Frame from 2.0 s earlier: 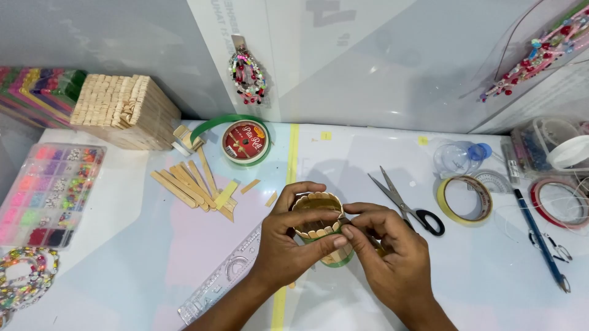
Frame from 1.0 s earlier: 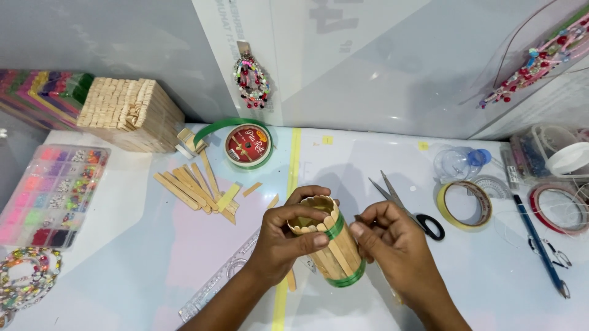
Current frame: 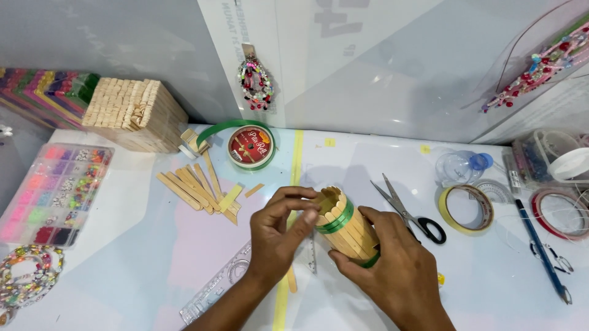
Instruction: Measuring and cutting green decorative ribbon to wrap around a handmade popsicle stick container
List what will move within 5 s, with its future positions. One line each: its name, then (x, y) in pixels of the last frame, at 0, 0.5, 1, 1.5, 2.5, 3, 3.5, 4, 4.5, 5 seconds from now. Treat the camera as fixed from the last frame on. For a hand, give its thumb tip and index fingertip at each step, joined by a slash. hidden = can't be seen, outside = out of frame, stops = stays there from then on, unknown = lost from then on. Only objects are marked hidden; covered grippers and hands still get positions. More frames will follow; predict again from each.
popsicle stick container with green bands: (346, 227) (341, 227) (343, 221) (339, 220) (340, 223) (332, 217) stops
yellow utility knife: (441, 279) (441, 279) (441, 279) (441, 279) (441, 279) (402, 276) (367, 274) (372, 262) hidden hidden
left hand: (315, 212)/(319, 207) (321, 223)/(312, 171) (331, 230)/(326, 201) (324, 221)/(322, 215) (323, 224)/(323, 210) (327, 222)/(323, 216) (332, 225)/(325, 217) (336, 230)/(333, 228) (344, 237)/(341, 237) (344, 237)/(343, 237)
right hand: (336, 256)/(362, 212) (334, 260)/(352, 215) (333, 238)/(368, 210) (329, 251)/(362, 210) (336, 244)/(365, 214) (330, 272)/(362, 228) (379, 231)/(369, 238) (360, 239)/(353, 226) (354, 239)/(355, 233) (354, 239)/(354, 233)

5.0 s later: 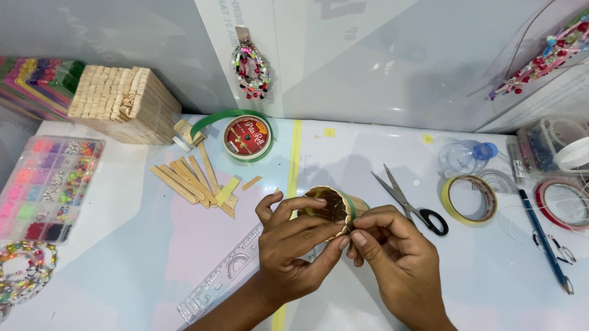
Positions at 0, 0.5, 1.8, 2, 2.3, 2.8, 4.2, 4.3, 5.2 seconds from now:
popsicle stick container with green bands: (334, 211) (334, 211) (332, 219) (332, 219) (334, 220) (333, 220) (339, 223) (339, 224) (327, 202)
left hand: (346, 234)/(345, 234) (346, 234)/(344, 234) (344, 233)/(344, 233) (346, 235)/(344, 231) (344, 234)/(343, 229) (344, 235)/(343, 230) (334, 235)/(334, 233) (334, 228)/(331, 226) (343, 226)/(322, 188)
right hand: (356, 235)/(355, 229) (356, 237)/(357, 228) (355, 236)/(354, 229) (354, 236)/(355, 229) (355, 236)/(354, 229) (353, 236)/(354, 227) (331, 258)/(353, 195) (332, 259)/(351, 197) (336, 238)/(370, 181)

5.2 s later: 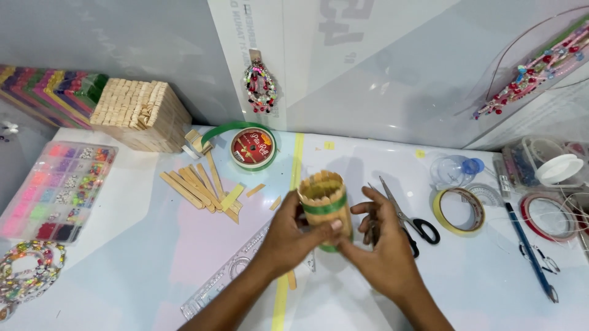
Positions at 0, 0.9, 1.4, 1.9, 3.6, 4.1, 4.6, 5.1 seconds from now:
popsicle stick container with green bands: (325, 210) (349, 155) stops
black-handled scissors: (402, 216) (402, 216) (402, 216) (402, 216) (414, 216) (302, 217) (266, 196) (252, 194)
yellow utility knife: hidden hidden (379, 245) hidden (377, 260) stops
short piece of green ribbon: hidden hidden hidden (210, 140) (203, 158) (200, 165) (204, 158) (207, 158)
left hand: (341, 227)/(321, 194) (338, 177)/(336, 124) (232, 137)/(225, 120) (197, 143)/(202, 130) (198, 166)/(211, 154) (193, 167)/(211, 155) (205, 163)/(209, 156) (206, 163)/(209, 147)
right hand: (334, 240)/(365, 189) (387, 220)/(386, 198) (381, 256)/(378, 236) (411, 265)/(404, 235) (427, 248)/(421, 216) (342, 225)/(327, 215) (310, 208)/(292, 204) (275, 199)/(281, 215)

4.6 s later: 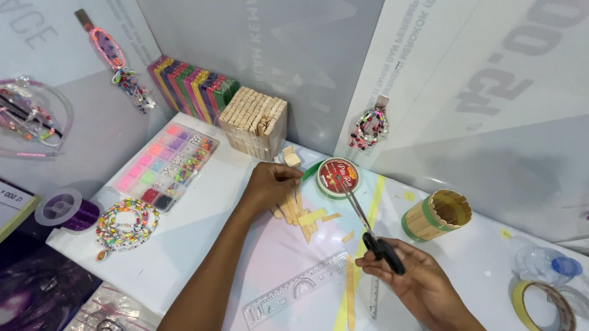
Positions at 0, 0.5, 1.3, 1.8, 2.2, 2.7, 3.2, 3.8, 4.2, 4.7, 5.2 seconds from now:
black-handled scissors: (370, 233) (357, 225) (328, 197) (326, 196) (327, 198) (328, 200) (445, 245) (542, 304) (554, 309) (578, 311) outside
short piece of green ribbon: (305, 177) (305, 177) (297, 188) (295, 190) (294, 192) (289, 193) (334, 232) (415, 302) stops
left hand: (299, 181)/(303, 175) (299, 180)/(303, 166) (302, 185)/(292, 157) (300, 184)/(291, 155) (300, 184)/(291, 155) (297, 183)/(291, 154) (370, 257)/(378, 252) (384, 249)/(397, 248) (429, 276)/(422, 283) (393, 224)/(394, 230) outside
right hand: (397, 256)/(373, 245) (361, 236)/(359, 251) (327, 208)/(331, 220) (325, 210)/(329, 219) (325, 211)/(331, 220) (327, 213)/(334, 223) (442, 264)/(400, 258) (452, 320)/(481, 290) (450, 314)/(484, 283) (467, 312)/(510, 289) (533, 304)/(588, 279)

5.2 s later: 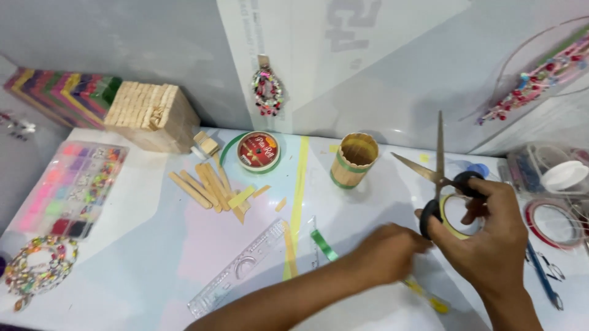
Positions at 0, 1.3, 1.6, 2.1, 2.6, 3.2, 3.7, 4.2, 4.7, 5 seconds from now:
black-handled scissors: (440, 181) (454, 185) (448, 188) (411, 212) (400, 214) (365, 271) (393, 223) (375, 223) (408, 217) (404, 217)
short piece of green ribbon: (324, 246) (328, 251) (333, 248) (365, 227) (377, 235) (373, 242) (353, 201) (343, 192) (367, 217) (362, 220)
left hand: (403, 259)/(437, 249) (325, 256)/(333, 235) (318, 249)/(328, 244) (353, 229)/(350, 237) (363, 233)/(360, 240) (364, 231)/(364, 253) (358, 217)/(359, 224) (347, 211)/(353, 213) (371, 238)/(375, 238) (367, 233)/(368, 236)
right hand: (433, 218)/(470, 181) (440, 210)/(452, 192) (436, 209)/(441, 195) (386, 233)/(401, 230) (375, 237)/(392, 231) (369, 250)/(378, 248) (375, 246)/(382, 235) (362, 249)/(366, 236) (378, 237)/(397, 231) (376, 238)/(390, 229)

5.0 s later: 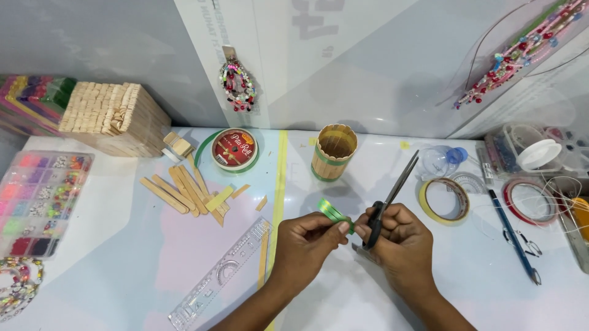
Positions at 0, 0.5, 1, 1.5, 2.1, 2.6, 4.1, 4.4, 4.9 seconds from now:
black-handled scissors: (385, 205) (344, 222) (340, 226) stops
short piece of green ribbon: (336, 214) (309, 191) (308, 191) (308, 192) (308, 191) (307, 192) (311, 203) (318, 207) (324, 207)
left hand: (347, 225)/(349, 228) (321, 203)/(323, 204) (322, 203)/(315, 210) (322, 203)/(316, 210) (320, 202)/(317, 205) (319, 201)/(316, 205) (316, 204)/(306, 177) (320, 209)/(311, 181) (323, 212)/(319, 196)
right hand: (357, 229)/(371, 219) (349, 248)/(343, 244) (344, 254)/(340, 247) (339, 253)/(340, 247) (340, 252)/(342, 247) (342, 251)/(342, 247) stops

